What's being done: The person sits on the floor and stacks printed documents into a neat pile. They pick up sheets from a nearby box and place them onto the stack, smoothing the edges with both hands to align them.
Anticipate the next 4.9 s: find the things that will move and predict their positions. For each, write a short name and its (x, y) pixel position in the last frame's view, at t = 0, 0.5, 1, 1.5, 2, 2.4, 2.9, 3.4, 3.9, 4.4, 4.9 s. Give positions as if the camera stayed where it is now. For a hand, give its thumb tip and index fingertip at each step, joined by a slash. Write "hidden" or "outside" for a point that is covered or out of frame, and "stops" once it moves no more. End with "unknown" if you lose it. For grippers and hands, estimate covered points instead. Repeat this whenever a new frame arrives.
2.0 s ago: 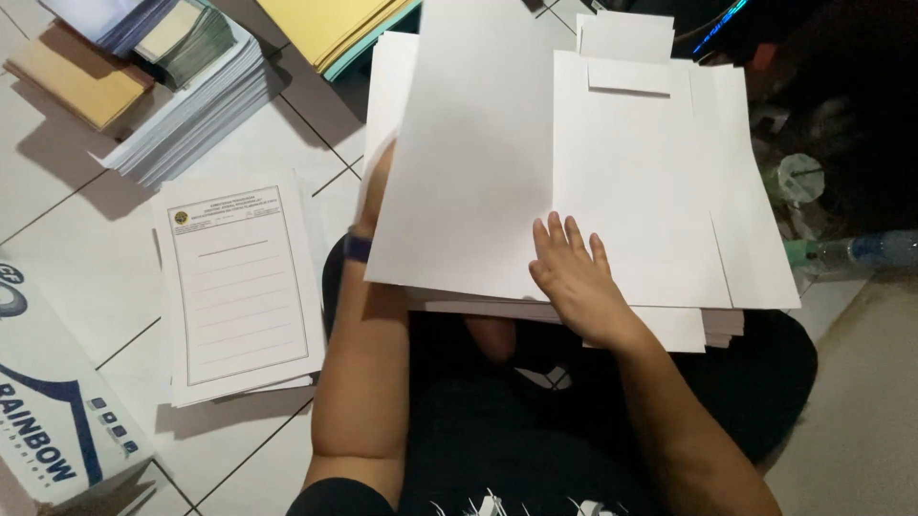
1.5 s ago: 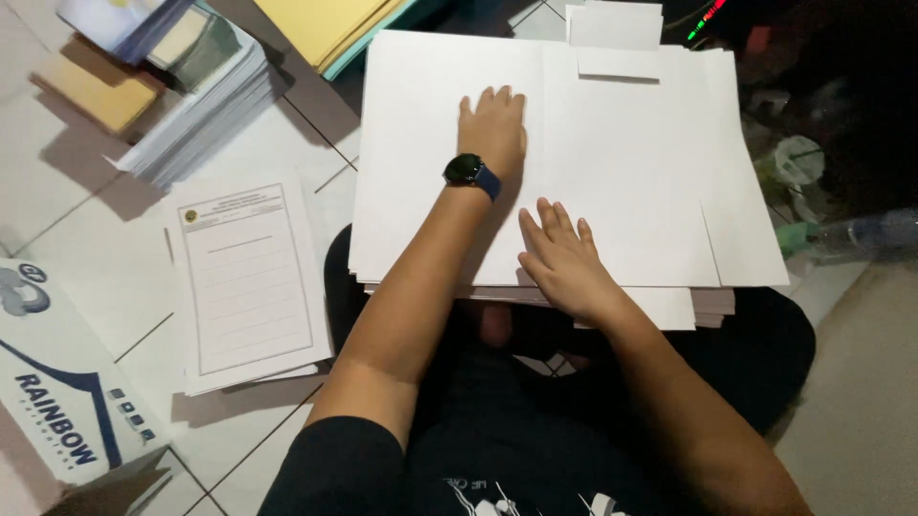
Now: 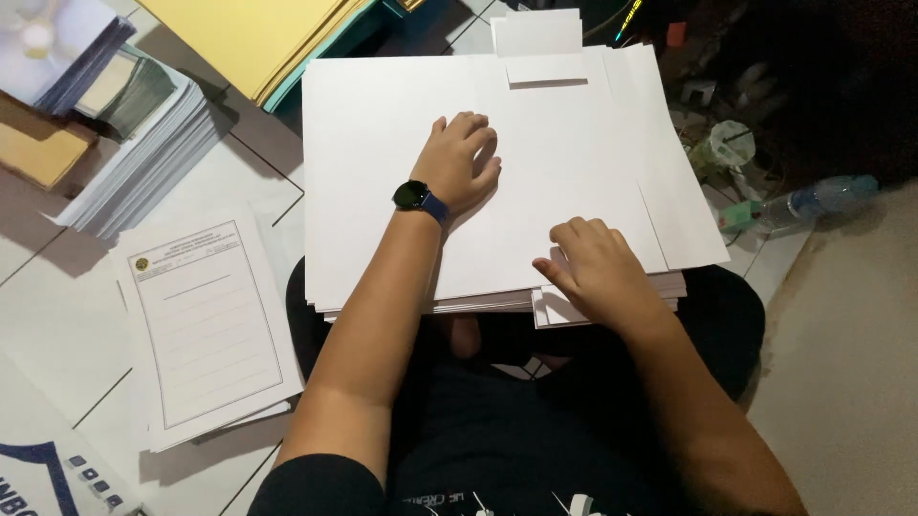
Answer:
white paper folder with flaps: (499, 175) (500, 175) (507, 174) (519, 189) (521, 198) (503, 181) (497, 178) (490, 199) (485, 191) (497, 183) (520, 195)
left hand: (498, 161)/(495, 138) (492, 158)/(492, 138) (481, 147)/(478, 118) (480, 147)/(476, 118) (486, 139)/(472, 99) (487, 140)/(470, 101) (488, 141)/(473, 107) (488, 141)/(472, 107) (487, 141)/(467, 108) (486, 140)/(466, 106) (485, 140)/(465, 100)
right hand: (535, 261)/(553, 247) (551, 271)/(564, 279) (549, 207)/(580, 164) (501, 79)/(537, 41) (493, 66)/(506, 32) (552, 200)/(570, 159) (614, 217)/(638, 182) (594, 69)/(601, 47) (614, 155)/(633, 123) (539, 240)/(549, 188) (510, 43)/(529, 25)

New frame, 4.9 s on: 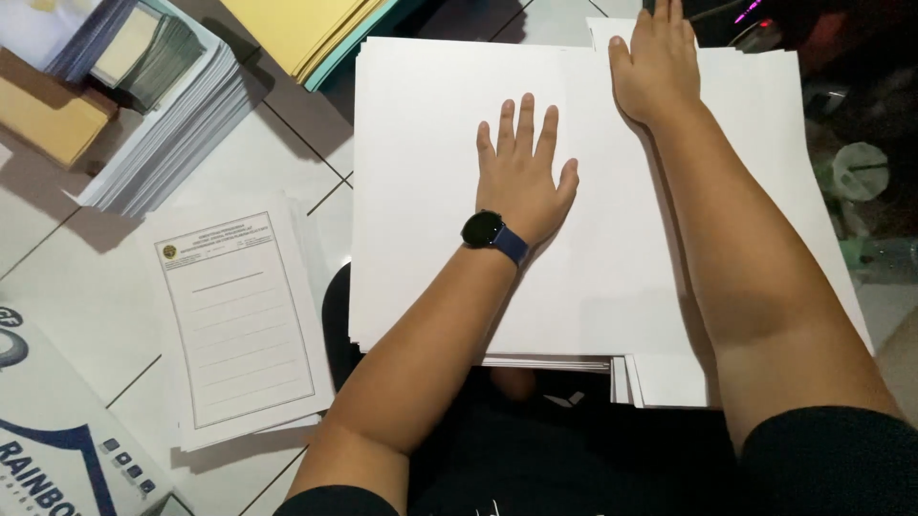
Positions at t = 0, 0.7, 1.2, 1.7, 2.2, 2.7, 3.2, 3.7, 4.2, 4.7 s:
white paper folder with flaps: (582, 201) (583, 186) (565, 203) (569, 175) stops
white folder with printed cover: (237, 321) (237, 321) (237, 321) (237, 321) (237, 321) (237, 321) (248, 313) (225, 322) (356, 263) (704, 206)
left hand: (572, 163)/(552, 108) (605, 210)/(608, 156) (606, 68)/(567, 28) (609, 238)/(606, 185) (560, 313)/(554, 262) (276, 339)/(258, 316) (213, 369)/(181, 386) (144, 398)/(138, 384) (200, 403)/(201, 413) (579, 222)/(582, 175)
right hand: (618, 36)/(644, 11) (693, 286)/(734, 223) (695, 280)/(737, 221) (700, 282)/(742, 221) (603, 340)/(631, 270) (358, 450)/(348, 365) (335, 412)/(296, 370) (307, 424)/(279, 374) (495, 374)/(513, 322) (822, 294)/(834, 249)

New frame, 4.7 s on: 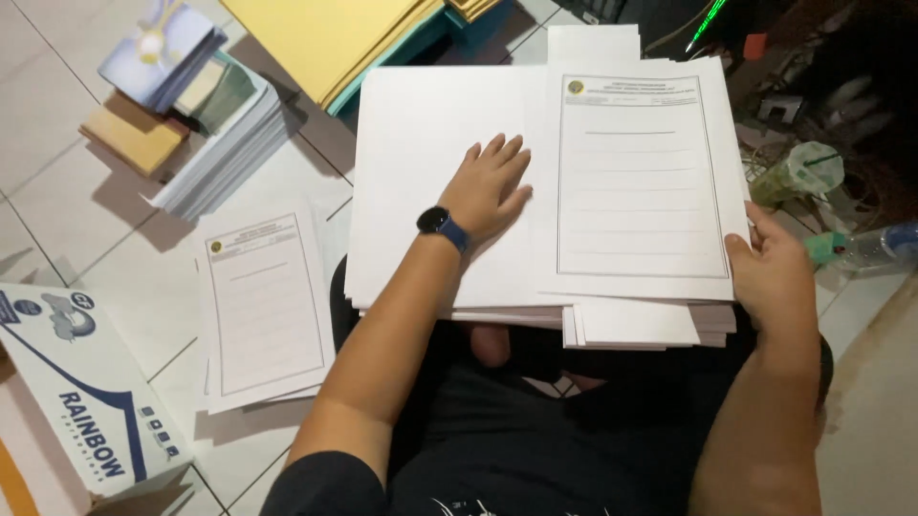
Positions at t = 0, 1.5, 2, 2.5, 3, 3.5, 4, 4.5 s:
white folder with printed cover: (638, 179) (629, 184) (628, 183) (621, 152) (536, 182) (540, 185) stops
left hand: (527, 190)/(529, 155) (543, 215)/(535, 154) (541, 217)/(534, 159) (537, 201)/(534, 158) (277, 151)/(274, 89) (514, 142)/(514, 105) (492, 141)/(498, 104) (534, 145)/(518, 108)
right hand: (734, 238)/(746, 204) (722, 233)/(733, 217) (727, 224)/(730, 216) (632, 227)/(617, 187) (501, 269)/(521, 228) (514, 280)/(522, 231) (503, 105)/(516, 70) (523, 278)/(531, 229)

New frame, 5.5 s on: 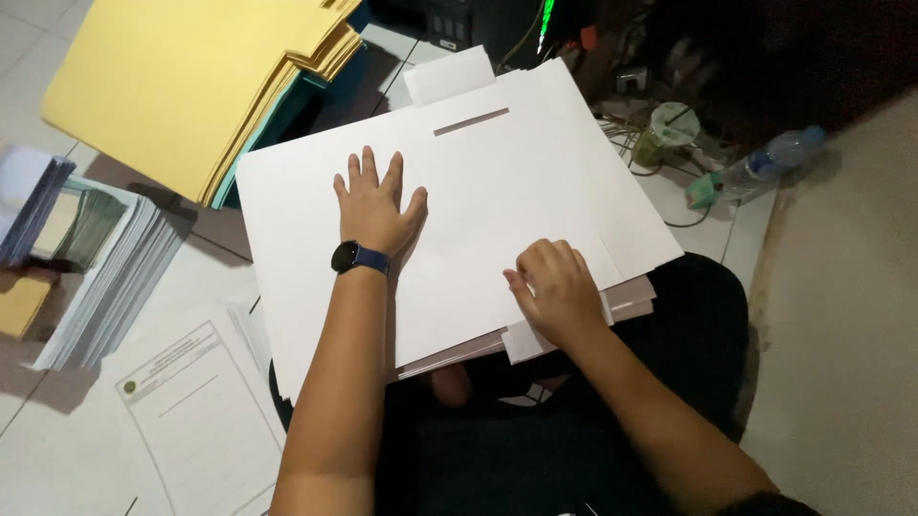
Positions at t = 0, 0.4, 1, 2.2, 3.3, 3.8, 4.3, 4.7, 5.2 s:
left hand: (425, 190)/(399, 157) (424, 187)/(399, 155) (424, 188)/(398, 156) (431, 169)/(408, 136) (430, 164)/(403, 137) stops
right hand: (508, 273)/(524, 279) (473, 287)/(491, 239) (514, 249)/(540, 210) (548, 152)/(549, 117) (557, 154)/(558, 121) (558, 154)/(559, 117) (526, 192)/(539, 151) (424, 129)/(444, 92) (427, 121)/(438, 94)

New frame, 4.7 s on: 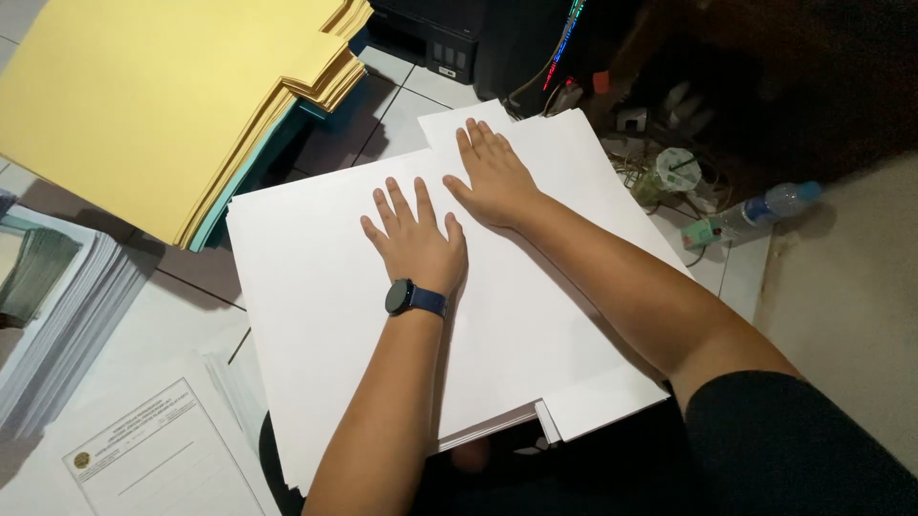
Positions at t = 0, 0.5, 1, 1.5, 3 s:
white folder with printed cover: (456, 294) (459, 294) (460, 289) (473, 288) (480, 295)
left hand: (449, 216)/(419, 183) (442, 216)/(415, 185) (453, 218)/(425, 185) (492, 315)/(463, 274) (492, 361)/(466, 317)
right hand: (443, 177)/(461, 136) (445, 168)/(453, 137) (575, 237)/(596, 200) (576, 242)/(597, 205) (520, 362)/(503, 299)

